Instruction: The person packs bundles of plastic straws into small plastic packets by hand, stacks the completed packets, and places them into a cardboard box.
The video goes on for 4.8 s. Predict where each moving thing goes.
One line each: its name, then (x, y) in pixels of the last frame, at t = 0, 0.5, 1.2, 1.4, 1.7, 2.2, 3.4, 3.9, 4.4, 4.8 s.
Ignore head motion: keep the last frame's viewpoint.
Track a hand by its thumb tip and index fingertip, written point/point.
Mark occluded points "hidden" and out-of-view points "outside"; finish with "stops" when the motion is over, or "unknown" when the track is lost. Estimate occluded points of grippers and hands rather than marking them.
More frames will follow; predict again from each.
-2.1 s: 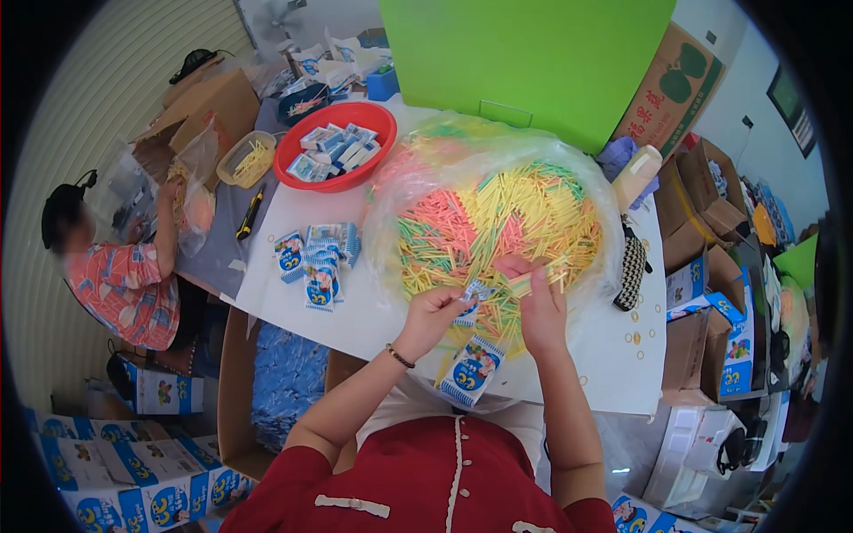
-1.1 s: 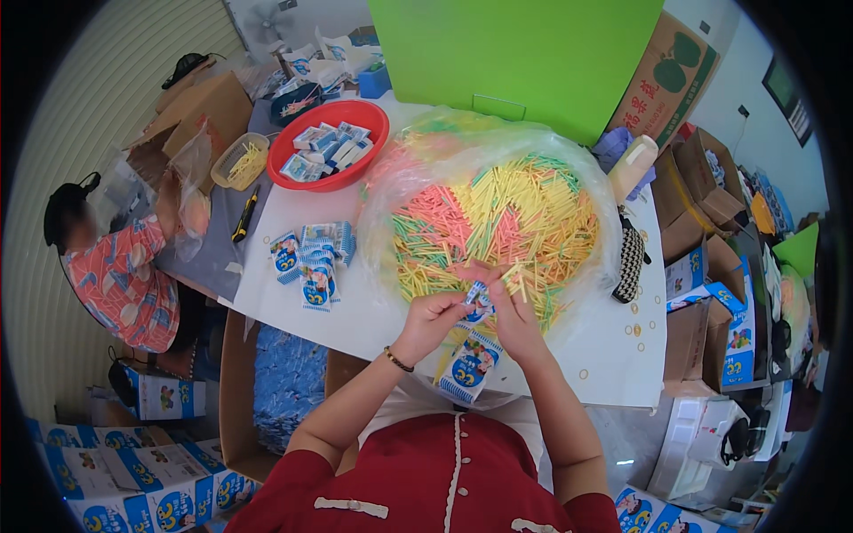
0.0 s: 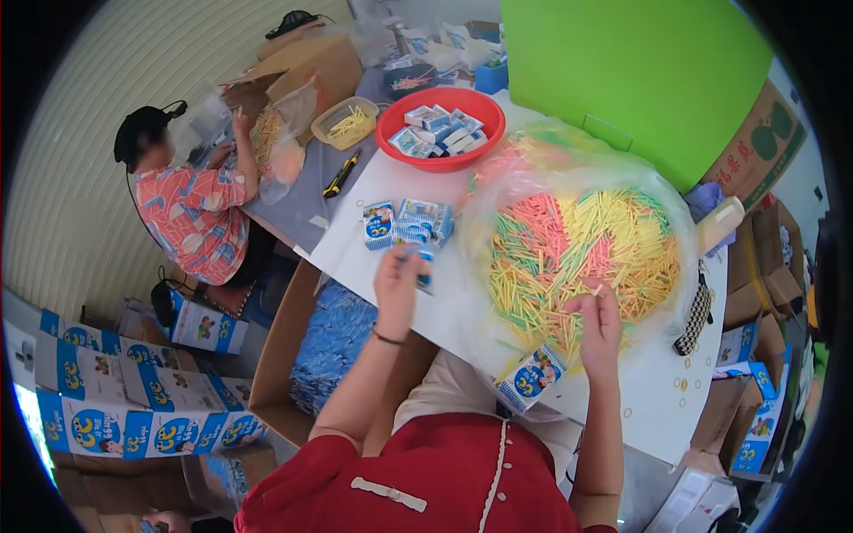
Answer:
blue and white plastic packet: (420, 263) (400, 270) stops
blue and white plastic packet: (532, 377) (534, 371) (514, 306) (515, 325) (507, 319) (541, 285) (547, 305) (540, 313) (538, 335) (536, 339)
bundle of plastic straws: hidden hidden hidden hidden (594, 184) (616, 223) (630, 290) (598, 304) (605, 313) (592, 314)
left hand: (422, 258)/(422, 251) (539, 349)/(532, 340) (525, 293)/(529, 284) (523, 304)/(532, 296) (504, 297)/(515, 290) (540, 263)/(556, 259) (555, 293)/(564, 294) (553, 294)/(566, 291) (551, 333)/(558, 320) (546, 337)/(554, 324)
right hand: (584, 296)/(581, 294) (567, 363)/(561, 367) (616, 274)/(615, 267) (608, 223)/(604, 210) (592, 206)/(586, 193) (613, 214)/(608, 207) (636, 283)/(623, 277) (588, 301)/(577, 296) (612, 304)/(597, 305) (592, 310)/(577, 311)

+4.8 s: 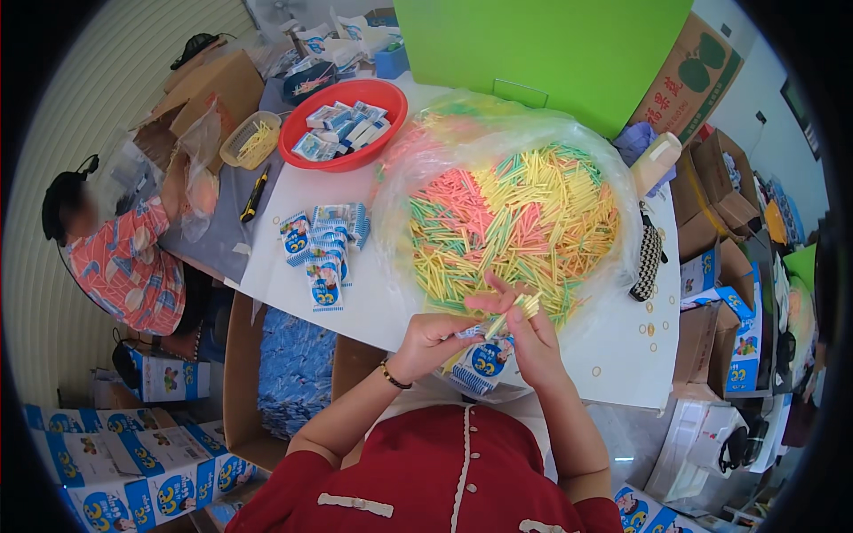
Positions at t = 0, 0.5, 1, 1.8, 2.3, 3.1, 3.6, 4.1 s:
blue and white plastic packet: (477, 330) (480, 325) (477, 298) (331, 271) (330, 288) stops
blue and white plastic packet: (485, 361) (485, 361) (485, 361) (485, 361) (492, 356) (441, 312) (481, 258) (487, 273)
bundle of plastic straws: hidden hidden hidden hidden hidden hidden (528, 218) (534, 247)
left hand: (473, 340)/(480, 323) (482, 335)/(489, 319) (454, 314)/(460, 286) (313, 261)/(295, 252) (489, 351)/(481, 341) (423, 304)/(437, 292) (457, 255)/(475, 245) (479, 270)/(488, 261)
right hand: (512, 309)/(497, 311) (497, 316)/(489, 297) (481, 308)/(487, 289) (523, 317)/(519, 304) (503, 362)/(503, 364) (506, 231)/(492, 207) (513, 219)/(507, 206) (517, 248)/(509, 238)

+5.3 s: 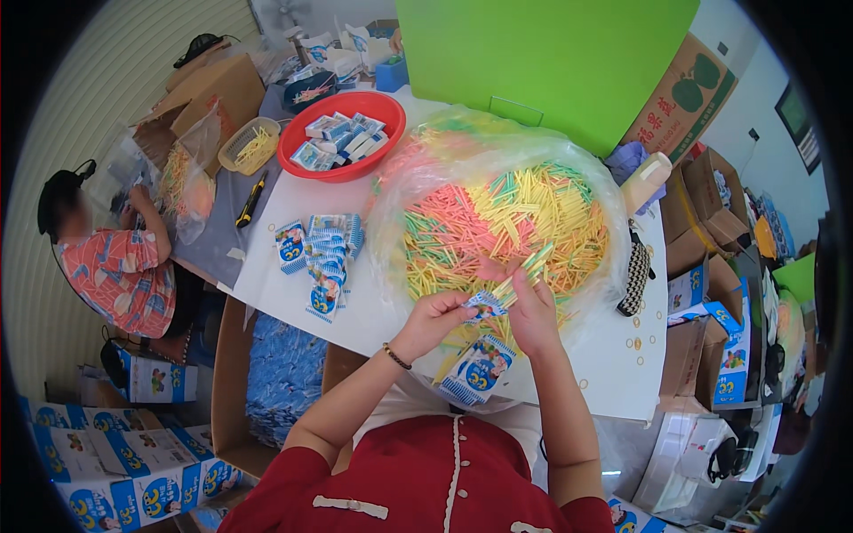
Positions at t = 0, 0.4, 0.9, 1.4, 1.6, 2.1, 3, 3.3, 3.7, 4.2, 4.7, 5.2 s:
blue and white plastic packet: (485, 306) (482, 304) (479, 302) (457, 282) (398, 297) (320, 300) stops
blue and white plastic packet: (478, 369) (478, 369) (478, 369) (478, 369) (478, 369) (478, 369) (464, 321) (468, 315) (513, 282) (514, 274) (509, 274) (510, 283)
bundle of plastic straws: (525, 272) (522, 278) (506, 281) hidden hidden hidden hidden hidden hidden hidden hidden hidden
bundle of plastic straws: hidden hidden hidden hidden hidden hidden hidden hidden (575, 259) (555, 262) (567, 265) (545, 272)
left hand: (472, 313)/(480, 306) (470, 311)/(478, 306) (473, 302)/(484, 296) (442, 293)/(454, 279) (373, 306)/(375, 291) (388, 313)/(378, 303) (465, 325)/(469, 308) (470, 312)/(478, 301) (505, 281)/(522, 277) (514, 273)/(527, 264) (501, 274)/(513, 265) (504, 276)/(516, 271)
right hand: (525, 265)/(504, 274) (520, 271)/(500, 277) (495, 287)/(487, 281) (534, 259)/(521, 248) (542, 295)/(538, 291) (556, 317)/(545, 319) (536, 294)/(551, 283) (550, 286)/(554, 279) (562, 261)/(554, 256) (542, 262)/(532, 257) (555, 258)/(545, 253) (535, 267)/(524, 267)

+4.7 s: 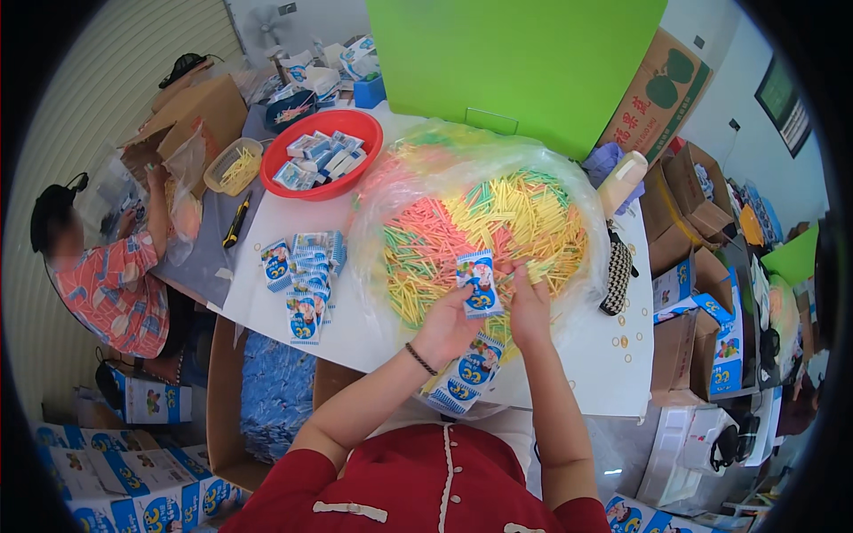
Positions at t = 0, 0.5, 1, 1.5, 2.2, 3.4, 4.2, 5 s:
blue and white plastic packet: (480, 284) (481, 293) (473, 296) (470, 310) (441, 312) (315, 261) (317, 275) (317, 275)
blue and white plastic packet: (477, 362) (477, 362) (477, 362) (477, 362) (477, 362) (477, 362) (457, 325) (477, 308)
bundle of plastic straws: (534, 272) (514, 280) (531, 287) (500, 291) hidden hidden hidden hidden
pile of filled blue packets: (313, 270) (313, 270) (313, 270) (313, 270) (313, 270) (323, 239) stops
left hand: (470, 285)/(482, 276) (474, 286)/(486, 281) (464, 304)/(468, 297) (458, 317)/(464, 308) (420, 334)/(426, 310) (316, 280)/(296, 254) (462, 328)/(458, 317) (472, 296)/(492, 294)
right hand: (522, 266)/(512, 262) (503, 276)/(493, 276) (544, 268)/(532, 267) (493, 283)/(479, 285) (447, 322)/(448, 305) (519, 337)/(512, 322) (506, 358)/(505, 355) (542, 292)/(542, 286)

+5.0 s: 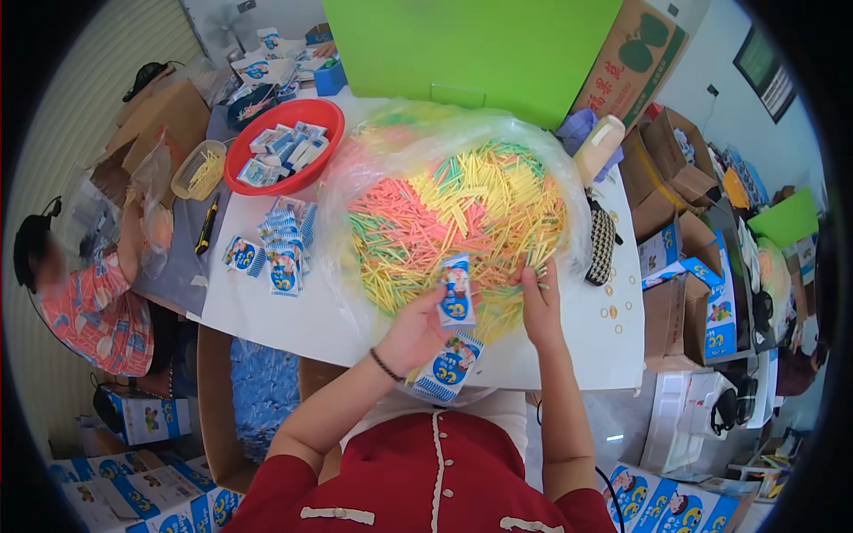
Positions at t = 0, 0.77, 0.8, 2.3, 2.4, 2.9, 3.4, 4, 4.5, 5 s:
blue and white plastic packet: (456, 292) (472, 287) (473, 287) (463, 272) (447, 266) (430, 307) (434, 300) (427, 307) (432, 322) (428, 334)
bundle of plastic straws: (540, 272) (510, 265) (510, 265) (513, 285) (532, 284) (462, 218) (496, 273) (487, 292) (479, 305) (458, 321)
left hand: (443, 285)/(466, 280) (461, 281)/(477, 271) (461, 281)/(478, 270) (458, 275)/(472, 263) (439, 273)/(450, 259) (415, 311)/(428, 298) (416, 308)/(429, 300) (407, 321)/(418, 318) (414, 329)/(424, 321) (416, 340)/(421, 323)
right hand: (521, 274)/(521, 267) (496, 267)/(492, 256) (497, 266)/(492, 257) (523, 268)/(511, 269) (536, 265)/(524, 268) (458, 219)/(471, 216) (495, 261)/(487, 262) (482, 287)/(469, 287) (478, 300)/(466, 299) (451, 316)/(438, 308)

